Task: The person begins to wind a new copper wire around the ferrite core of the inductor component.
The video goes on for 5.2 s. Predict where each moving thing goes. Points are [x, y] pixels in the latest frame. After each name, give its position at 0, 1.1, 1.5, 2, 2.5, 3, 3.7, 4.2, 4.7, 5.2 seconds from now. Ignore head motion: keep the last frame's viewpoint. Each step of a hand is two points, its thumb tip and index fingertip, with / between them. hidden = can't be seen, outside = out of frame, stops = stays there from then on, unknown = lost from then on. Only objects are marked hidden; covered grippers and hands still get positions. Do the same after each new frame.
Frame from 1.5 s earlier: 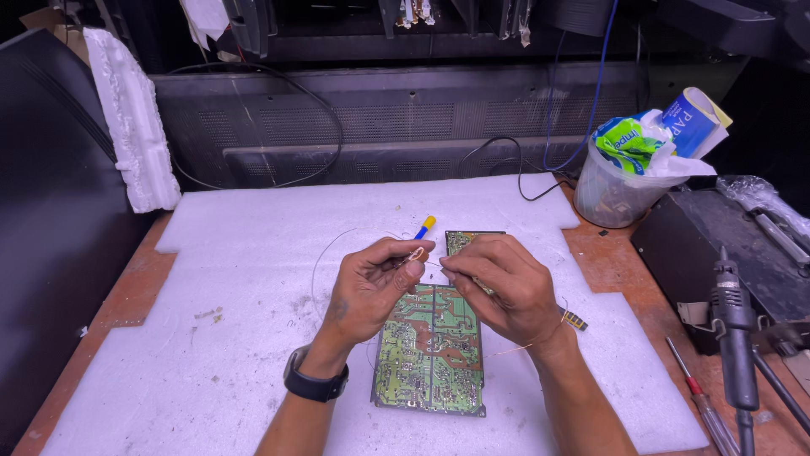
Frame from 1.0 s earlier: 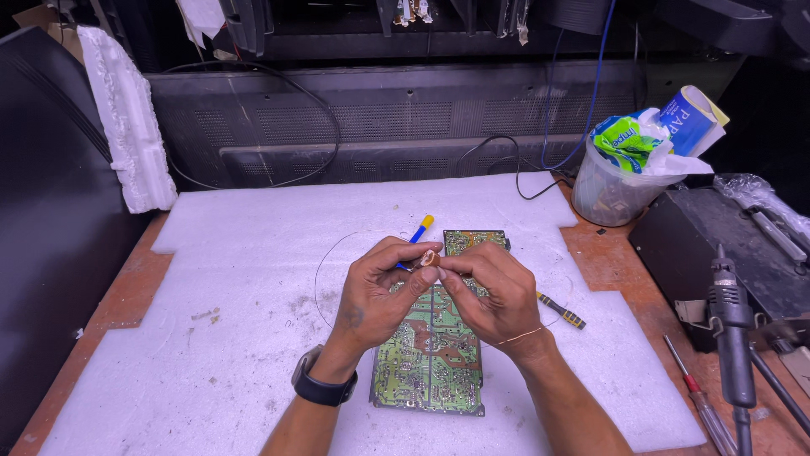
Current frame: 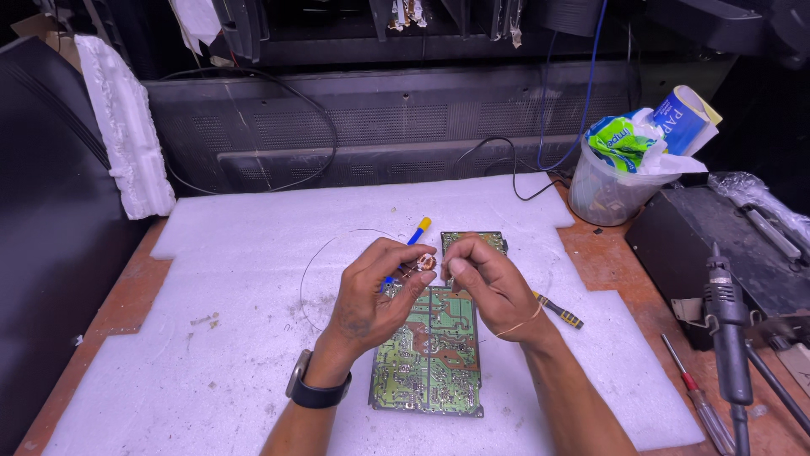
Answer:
small toroidal ferrite inductor: [427, 262] [421, 260] [425, 261] [426, 261] [435, 269] [439, 267] [417, 256] [429, 261] [434, 265] [399, 248]
thin copper wire: [445, 266] [438, 268] [438, 269] [440, 266] [447, 265] [456, 269] [435, 267] [440, 269] [447, 262] [456, 247]
left hand: [431, 273]/[430, 245] [429, 271]/[427, 248] [432, 273]/[430, 247] [434, 272]/[430, 246] [445, 280]/[441, 255] [440, 278]/[447, 257] [424, 267]/[422, 242] [438, 271]/[434, 247] [437, 275]/[438, 252] [406, 258]/[405, 236]
right hand: [456, 262]/[444, 268] [445, 279]/[440, 267] [443, 272]/[437, 266] [443, 273]/[445, 242] [449, 267]/[444, 262] [499, 269]/[500, 280] [440, 274]/[435, 268] [440, 277]/[441, 242] [453, 258]/[443, 267] [593, 233]/[576, 262]

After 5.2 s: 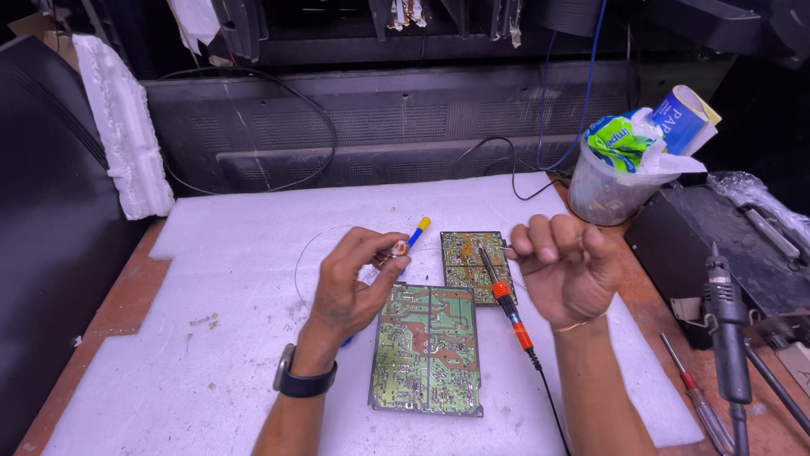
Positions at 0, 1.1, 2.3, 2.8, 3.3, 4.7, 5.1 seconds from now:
small toroidal ferrite inductor: [399, 248] [423, 259] [440, 271] [443, 272] [445, 274] [433, 263] [428, 265]
thin copper wire: [456, 247] [436, 266] [451, 278] [457, 275] [461, 281] [444, 266] [438, 265]
left hand: [406, 258]/[405, 236] [433, 270]/[431, 246] [444, 282]/[448, 257] [447, 279]/[452, 257] [447, 284]/[454, 263] [440, 274]/[434, 252] [436, 274]/[435, 250]
right hand: [593, 233]/[576, 262] [435, 270]/[424, 268] [448, 289]/[460, 284] [463, 276]/[474, 289] [486, 299]/[469, 290] [444, 274]/[430, 251] [440, 266]/[429, 255]

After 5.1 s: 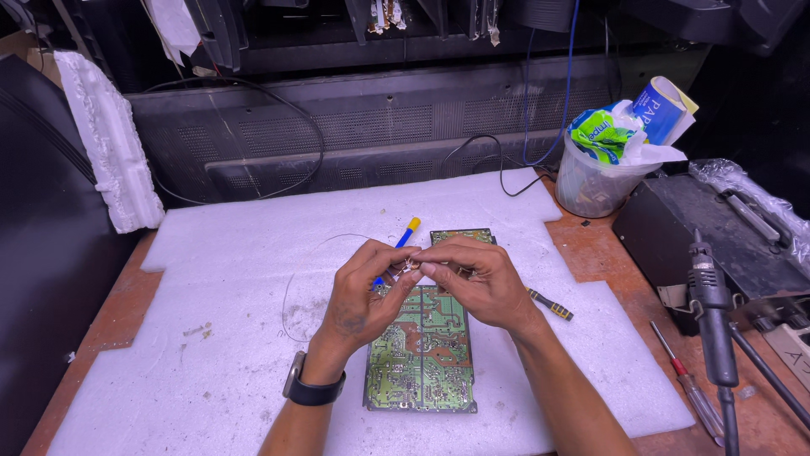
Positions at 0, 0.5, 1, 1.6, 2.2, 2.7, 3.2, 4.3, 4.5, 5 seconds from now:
small toroidal ferrite inductor: [411, 263] [425, 268] [381, 246] [410, 262] [413, 259] [414, 264] [422, 269] [400, 255] [409, 259] [410, 259]
thin copper wire: [421, 263] [436, 272] [451, 248] [421, 272] [424, 265] [426, 263] [432, 277] [469, 257] [441, 262] [425, 266]
left hand: [420, 272]/[418, 249] [428, 278]/[430, 255] [389, 255]/[387, 235] [420, 273]/[418, 244] [421, 271]/[413, 250] [423, 278]/[414, 252] [427, 278]/[423, 256] [405, 266]/[401, 247] [417, 271]/[409, 249] [419, 269]/[409, 248]
right hand: [423, 264]/[411, 254] [430, 280]/[442, 288] [552, 260]/[548, 264] [423, 281]/[413, 266] [419, 274]/[430, 243] [425, 264]/[420, 257] [428, 287]/[439, 286] [620, 208]/[633, 222] [491, 257]/[488, 229] [427, 270]/[418, 260]

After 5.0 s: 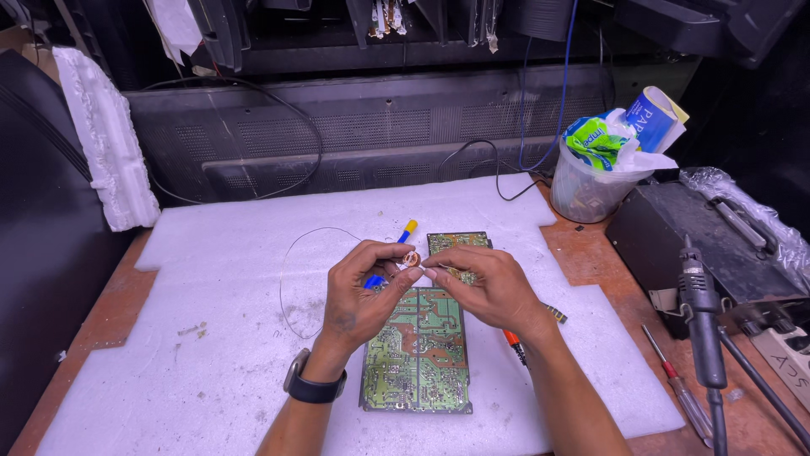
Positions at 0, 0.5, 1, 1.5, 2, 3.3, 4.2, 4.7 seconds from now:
small toroidal ferrite inductor: [411, 260] [416, 261] [417, 263] [406, 263] [397, 256] [414, 262] [430, 274] [430, 282]
thin copper wire: [425, 267] [428, 265] [430, 262] [445, 263] [463, 263] [426, 265] [440, 283] [439, 285]
left hand: [420, 270]/[410, 249] [426, 272]/[416, 249] [426, 275]/[421, 251] [411, 275]/[410, 253] [403, 268]/[401, 248] [425, 273]/[417, 250] [435, 284]/[433, 260] [443, 291]/[443, 271]
right hand: [428, 271]/[418, 261] [430, 266]/[422, 261] [429, 267]/[425, 261] [525, 280]/[512, 287] [654, 248]/[615, 261] [427, 276]/[419, 262] [439, 290]/[449, 295] [445, 287]/[437, 287]

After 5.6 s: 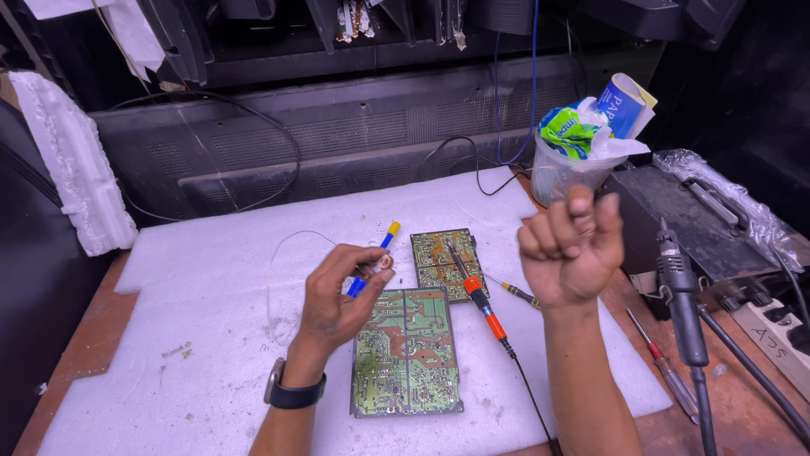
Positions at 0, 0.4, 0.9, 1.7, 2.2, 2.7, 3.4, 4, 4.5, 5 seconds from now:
small toroidal ferrite inductor: [385, 262] [377, 255] [379, 256] [384, 261] [370, 252] [380, 265] [394, 271] [401, 275] [401, 276] [407, 279]
thin copper wire: [456, 266] [405, 262] [399, 262] [400, 265] [391, 269] [391, 268] [408, 260] [424, 266] stops
left hand: [391, 272]/[386, 251] [388, 263]/[377, 243] [389, 266]/[376, 245] [398, 272]/[383, 253] [378, 262]/[374, 243] [385, 277]/[385, 259] [400, 288]/[398, 271] [405, 287]/[400, 268] [406, 286]/[401, 268] [412, 289]/[409, 270]
right hand: [613, 198]/[579, 207] [487, 222]/[505, 208] [400, 275]/[388, 252] [395, 270]/[392, 265] [426, 233]/[419, 239] [432, 261]/[419, 220] [414, 253]/[406, 250] [428, 262]/[418, 266] [427, 262]/[421, 271] [440, 262]/[422, 263]

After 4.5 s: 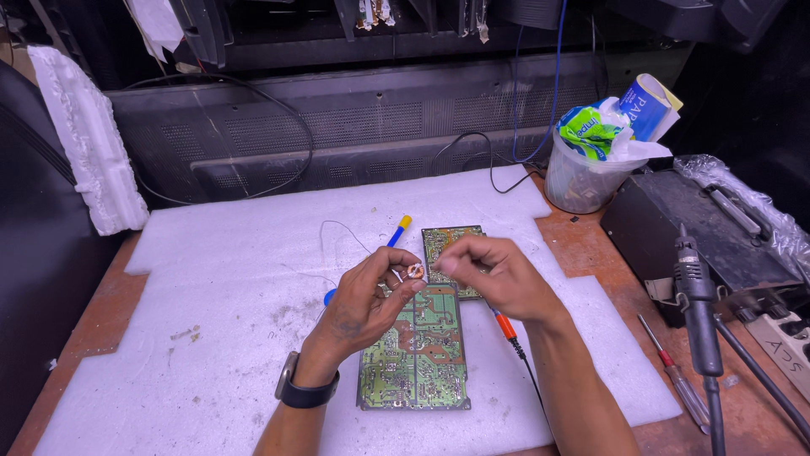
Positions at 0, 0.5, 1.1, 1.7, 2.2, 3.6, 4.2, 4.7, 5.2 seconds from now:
small toroidal ferrite inductor: [415, 271] [421, 274] [412, 271] [402, 264] [401, 262] [400, 259] [401, 259] [401, 256] [357, 239]
thin copper wire: [437, 265] [438, 261] [479, 227] [466, 260] [426, 275] [413, 265] [412, 259] [434, 282] [383, 245]
left hand: [420, 282]/[415, 263] [425, 285]/[423, 266] [416, 285]/[411, 264] [408, 277]/[404, 257] [410, 274]/[403, 254] [410, 270]/[399, 244] [411, 273]/[400, 248] [404, 264]/[404, 246] [367, 246]/[357, 228]
right hand: [442, 258]/[435, 268] [455, 259]/[437, 259] [556, 214]/[538, 206] [591, 195]/[590, 178] [454, 232]/[499, 189] [412, 266]/[404, 263] [408, 281]/[400, 245] [432, 297]/[439, 301] [526, 217]/[588, 162]

